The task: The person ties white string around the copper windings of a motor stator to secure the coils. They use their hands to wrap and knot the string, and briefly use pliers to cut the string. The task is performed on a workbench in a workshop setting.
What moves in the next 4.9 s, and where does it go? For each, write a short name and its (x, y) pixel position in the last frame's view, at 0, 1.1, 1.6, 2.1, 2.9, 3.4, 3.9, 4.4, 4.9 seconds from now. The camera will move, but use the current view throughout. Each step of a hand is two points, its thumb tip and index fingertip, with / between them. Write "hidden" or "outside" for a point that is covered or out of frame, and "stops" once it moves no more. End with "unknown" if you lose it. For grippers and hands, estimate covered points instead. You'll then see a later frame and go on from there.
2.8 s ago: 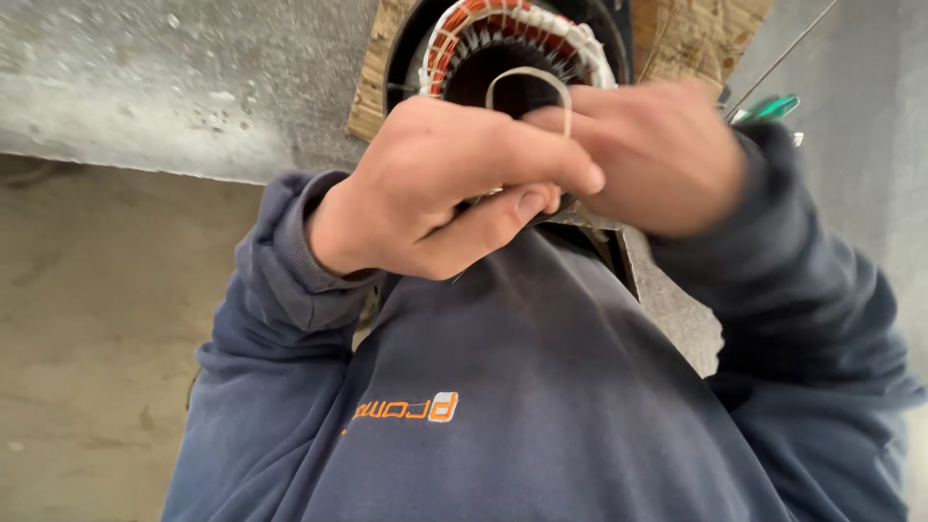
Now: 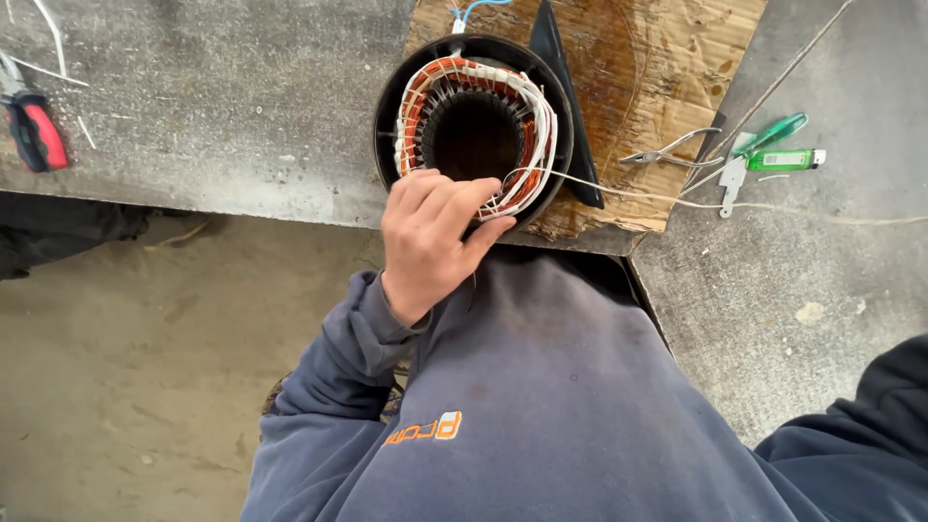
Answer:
white string: (725, 206) (735, 138) (734, 183) (620, 232) (567, 224) (587, 294) (501, 287) (494, 294) (490, 307)
left hand: (509, 215)/(491, 183) (511, 213)/(515, 198) (544, 211)/(546, 163) (550, 199)/(555, 185) (552, 220)/(560, 206) (514, 185)/(507, 180) (494, 169)/(504, 174) (502, 178)/(507, 180) (495, 177)/(496, 182)

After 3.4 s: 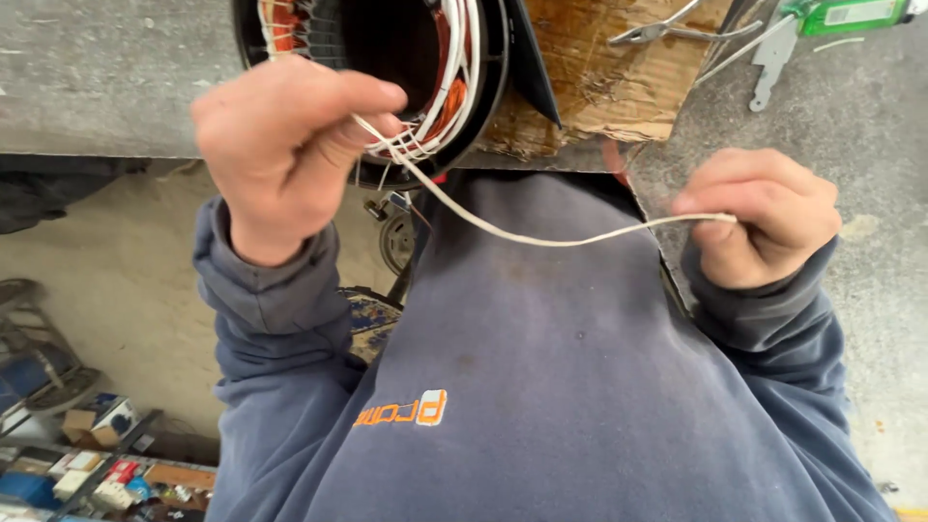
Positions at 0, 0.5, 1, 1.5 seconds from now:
white string: (536, 241) (403, 257) (393, 270) (397, 283)
left hand: (391, 105)/(380, 100) (362, 83)/(379, 88) (379, 94)/(388, 96) (369, 94)/(377, 101)
right hand: (681, 199)/(679, 187) (545, 100)/(552, 112) (523, 106)/(521, 111) (510, 121)/(517, 102)

